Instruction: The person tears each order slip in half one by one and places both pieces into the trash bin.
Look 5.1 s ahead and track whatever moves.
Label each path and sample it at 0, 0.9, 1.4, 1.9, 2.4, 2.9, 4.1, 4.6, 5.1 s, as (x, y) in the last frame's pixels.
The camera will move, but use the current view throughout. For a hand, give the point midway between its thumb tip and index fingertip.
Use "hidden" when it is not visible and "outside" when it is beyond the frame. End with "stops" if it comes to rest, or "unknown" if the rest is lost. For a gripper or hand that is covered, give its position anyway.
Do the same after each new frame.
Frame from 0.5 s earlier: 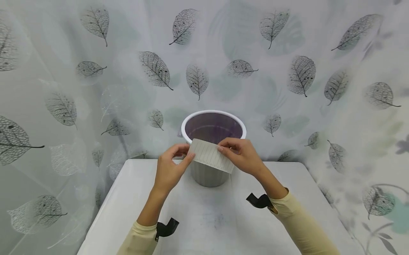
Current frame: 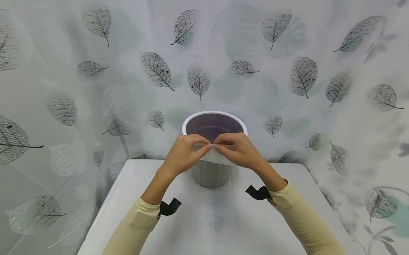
white lined paper order slip: (215, 155) (215, 154) (214, 150) (215, 150) (214, 149) (214, 148) (217, 147) stops
left hand: (213, 147) (214, 145) (211, 142) (211, 142) (209, 141) (206, 139) stops
right hand: (216, 148) (215, 144) (218, 142) (220, 140) (219, 139) (220, 137) (222, 136) (225, 135) (226, 135)

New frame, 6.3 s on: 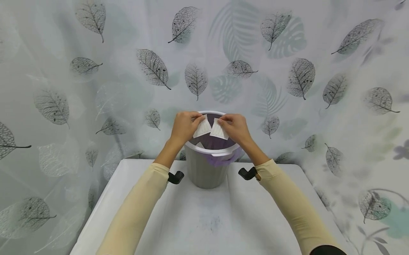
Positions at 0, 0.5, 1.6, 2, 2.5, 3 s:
left hand: (207, 117) (206, 122) (205, 125) (204, 127) (203, 128) (198, 129)
right hand: (220, 121) (219, 125) (219, 128) (219, 128) (221, 128) (222, 129)

